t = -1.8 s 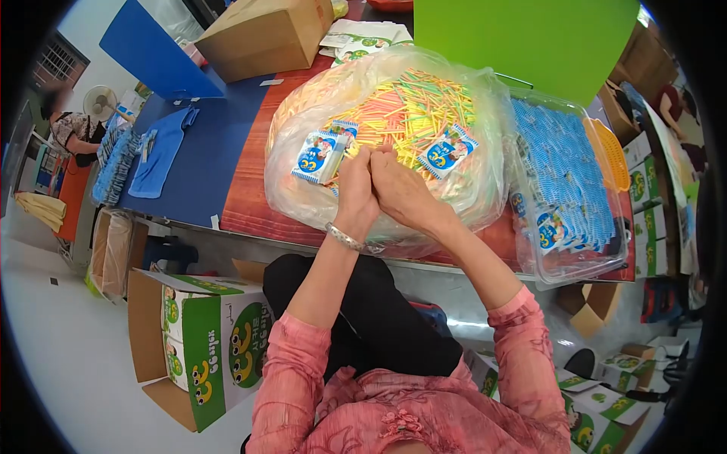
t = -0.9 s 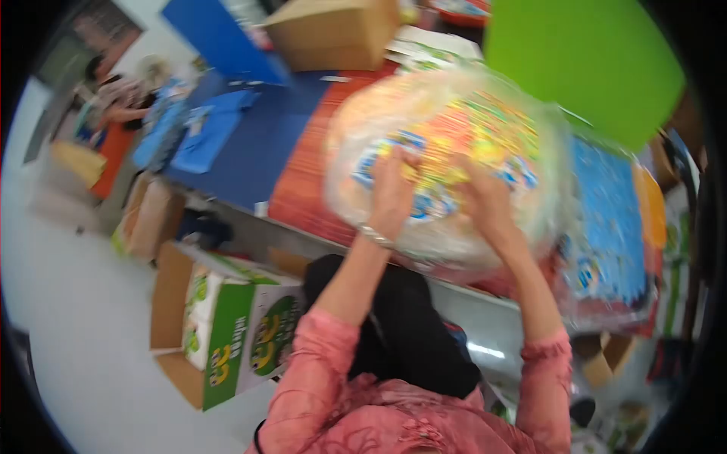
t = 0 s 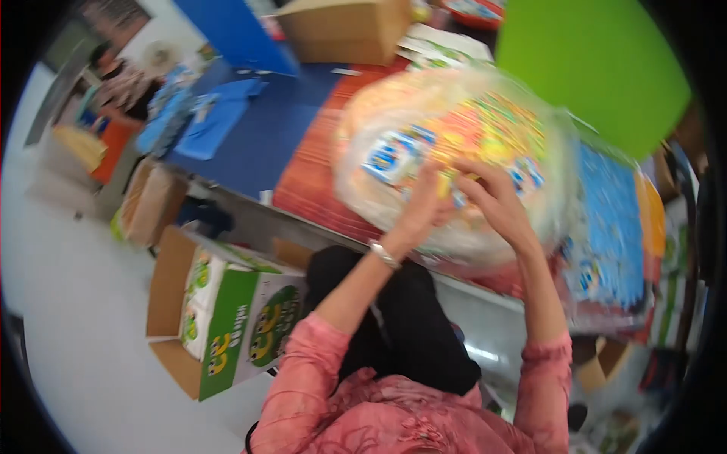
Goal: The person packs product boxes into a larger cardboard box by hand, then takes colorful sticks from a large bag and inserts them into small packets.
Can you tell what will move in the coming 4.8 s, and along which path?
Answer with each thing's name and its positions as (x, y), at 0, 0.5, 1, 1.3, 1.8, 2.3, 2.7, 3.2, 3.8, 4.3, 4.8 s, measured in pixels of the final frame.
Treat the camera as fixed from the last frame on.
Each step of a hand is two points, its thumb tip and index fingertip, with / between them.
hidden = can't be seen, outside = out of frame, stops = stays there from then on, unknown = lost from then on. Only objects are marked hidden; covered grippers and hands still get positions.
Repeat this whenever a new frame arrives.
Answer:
small blue and white packet: (456, 200) (456, 200) (441, 196) (446, 184) (441, 185) (452, 195) (451, 195) (465, 208) (465, 186) (474, 200) (519, 183)
bunch of colorful sticks: (445, 179) (455, 191) (476, 197) (498, 175) (484, 181) (487, 165) (476, 178) (473, 185) hidden hidden hidden
left hand: (427, 162)/(451, 169) (449, 172)/(447, 160) (432, 200)/(426, 184) (445, 180)/(446, 182) (430, 177)/(428, 189) (441, 186)/(434, 203) (442, 185)/(447, 197) (456, 191)/(465, 197) (438, 182)/(448, 182) (449, 198)/(454, 188) (391, 160)/(379, 147)
right hand: (460, 185)/(452, 164) (466, 177)/(463, 179) (478, 188)/(480, 184) (497, 172)/(497, 171) (480, 182)/(482, 180) (490, 160)/(492, 155) (481, 191)/(484, 186) (473, 177)/(473, 171) (476, 168)/(473, 164) (479, 179)/(480, 176) (536, 174)/(546, 167)

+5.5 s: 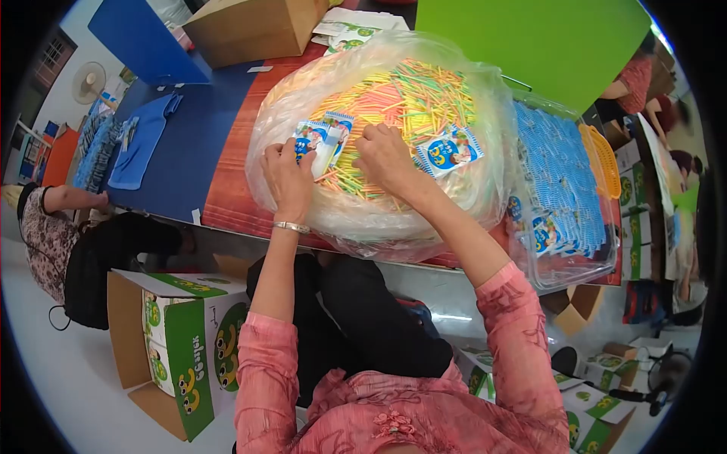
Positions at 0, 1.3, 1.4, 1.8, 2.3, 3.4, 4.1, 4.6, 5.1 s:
bunch of colorful sticks: hidden (323, 179) (328, 182) (329, 185) (321, 187) (320, 178) (341, 195) (353, 182) (368, 185)
left hand: (311, 156)/(294, 141) (318, 153)/(337, 157) (324, 154)/(341, 161) (327, 161)/(340, 163) (317, 165)/(327, 167) (310, 160)/(323, 153) (345, 172)/(348, 151) (333, 165)/(359, 160) (373, 183)/(379, 187)
right hand: (360, 154)/(363, 152) (369, 188)/(368, 170) (369, 178)/(366, 162) (360, 166)/(355, 160) (362, 154)/(362, 151) (373, 163)/(370, 151) (346, 210)/(315, 161) (362, 182)/(354, 169) (370, 171)/(369, 175)

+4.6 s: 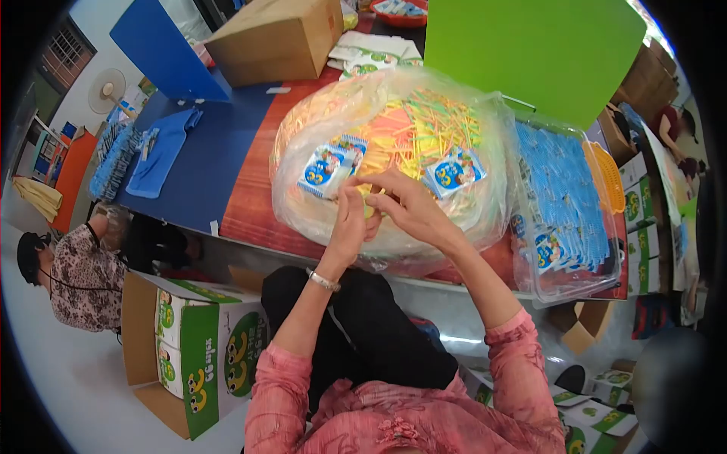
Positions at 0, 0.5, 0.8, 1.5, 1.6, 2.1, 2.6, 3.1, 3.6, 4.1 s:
small blue and white packet: (325, 170) (325, 170) (325, 170) (333, 168) (337, 166) (380, 179) (378, 191) (382, 195) (387, 206) (388, 213)
bunch of colorful sticks: (366, 200) (379, 202) (380, 196) (393, 204) (395, 205) (405, 211) (395, 212) (391, 219) (415, 180) (406, 201)
left hand: (348, 184)/(371, 180) (384, 201)/(389, 205) (358, 187)/(359, 183) (316, 164)/(308, 160) (315, 161)/(307, 155) (364, 187)/(361, 174) (380, 204)/(374, 183) (367, 191)/(372, 200) (371, 200)/(380, 213) (373, 203)/(384, 210)
right hand: (374, 200)/(366, 188) (381, 190)/(380, 193) (387, 183)/(386, 183) (385, 196)/(388, 190) (386, 196)/(389, 191) (393, 186)/(391, 190) (397, 197)/(397, 200) (395, 205)/(398, 210) (427, 181)/(431, 172) (414, 205)/(416, 196)

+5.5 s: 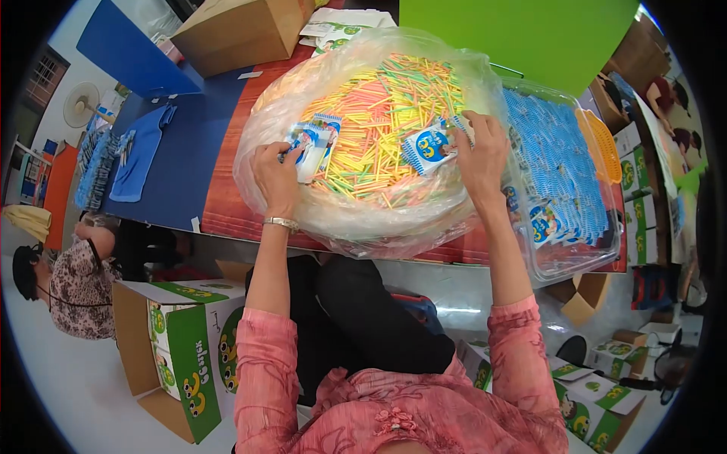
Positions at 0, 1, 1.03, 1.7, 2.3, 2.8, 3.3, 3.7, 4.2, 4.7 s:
small blue and white packet: (307, 152) (341, 193) (342, 198) (310, 196) (331, 194) (340, 187) stops
bunch of colorful sticks: hidden hidden hidden hidden (351, 120) (350, 128) (332, 169) (348, 182) (303, 182) (309, 183)
left hand: (297, 151)/(289, 148) (341, 197)/(342, 190) (342, 198)/(343, 191) (310, 189)/(311, 192) (334, 192)/(321, 185) (346, 154)/(343, 149) (334, 152)/(348, 149) (361, 168)/(368, 169) (307, 165)/(314, 170) (314, 171)/(320, 171)
right hand: (459, 130)/(466, 117) (354, 181)/(368, 179) (353, 182)/(368, 180) (357, 139)/(361, 134) (349, 139)/(350, 138) (361, 148)/(365, 138) (360, 194)/(350, 153) (360, 220)/(333, 164) (367, 150)/(368, 146) (364, 148)/(365, 148)

